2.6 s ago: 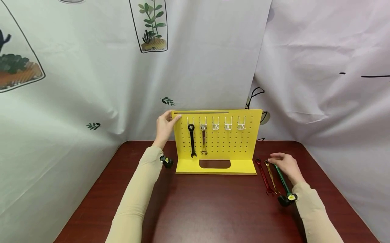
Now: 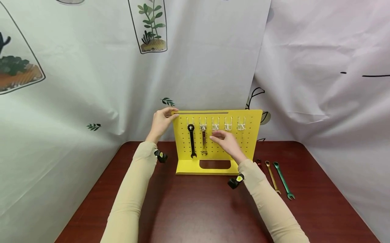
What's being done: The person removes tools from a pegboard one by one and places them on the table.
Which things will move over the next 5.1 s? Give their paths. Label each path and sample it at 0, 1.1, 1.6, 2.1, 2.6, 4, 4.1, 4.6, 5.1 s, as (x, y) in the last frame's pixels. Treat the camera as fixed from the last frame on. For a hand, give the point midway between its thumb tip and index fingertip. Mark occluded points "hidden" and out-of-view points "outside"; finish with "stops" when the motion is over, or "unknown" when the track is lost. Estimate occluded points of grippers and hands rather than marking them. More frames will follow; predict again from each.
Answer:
silver combination wrench: (204, 140) (204, 140) (205, 141) (204, 141) (204, 141) (216, 138) (220, 137) (241, 131) (268, 130)
right hand: (208, 135) (201, 137) (200, 137) (200, 136) (200, 135) (214, 131) (218, 130) (240, 123) (269, 121)

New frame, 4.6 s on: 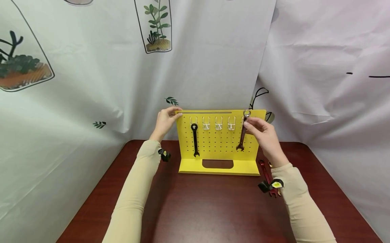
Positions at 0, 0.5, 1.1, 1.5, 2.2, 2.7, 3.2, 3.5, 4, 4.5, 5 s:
silver combination wrench: (244, 131) (272, 130) (294, 136) (305, 145) (303, 164) (303, 171) (303, 174) (302, 175) (300, 177) (298, 179) (296, 179)
right hand: (243, 123) (272, 121) (296, 126) (307, 135) (300, 151) (300, 159) (301, 162) (300, 163) (297, 165) (293, 167) (291, 169)

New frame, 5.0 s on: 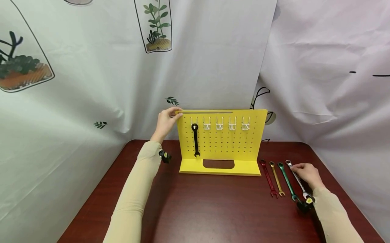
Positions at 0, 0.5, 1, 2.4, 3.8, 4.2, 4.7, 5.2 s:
right hand: (293, 170) (294, 171) (293, 171) (286, 160) (241, 144) (229, 143) (214, 143) (203, 142)

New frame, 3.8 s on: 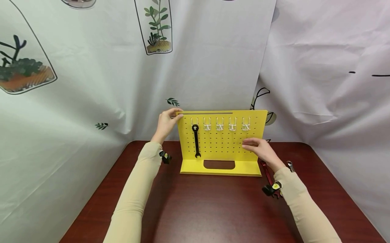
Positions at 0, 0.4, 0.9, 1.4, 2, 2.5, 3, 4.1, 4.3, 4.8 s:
right hand: (241, 145) (229, 144) (214, 143) (204, 142) (194, 142) (192, 143) (192, 142) (192, 143) (191, 143) (196, 139)

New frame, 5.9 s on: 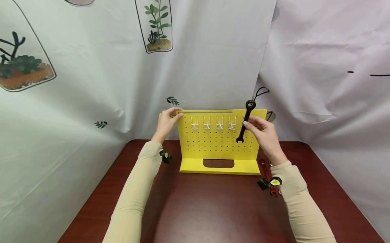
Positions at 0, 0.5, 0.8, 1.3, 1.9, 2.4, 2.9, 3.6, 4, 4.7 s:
black combination wrench: (245, 122) (264, 121) (279, 121) (305, 126) (320, 140) (322, 151) (320, 160) (315, 166) (312, 170) (309, 174)
right hand: (243, 121) (263, 119) (278, 118) (304, 122) (320, 133) (320, 142) (317, 150) (310, 156) (311, 160) (308, 163)

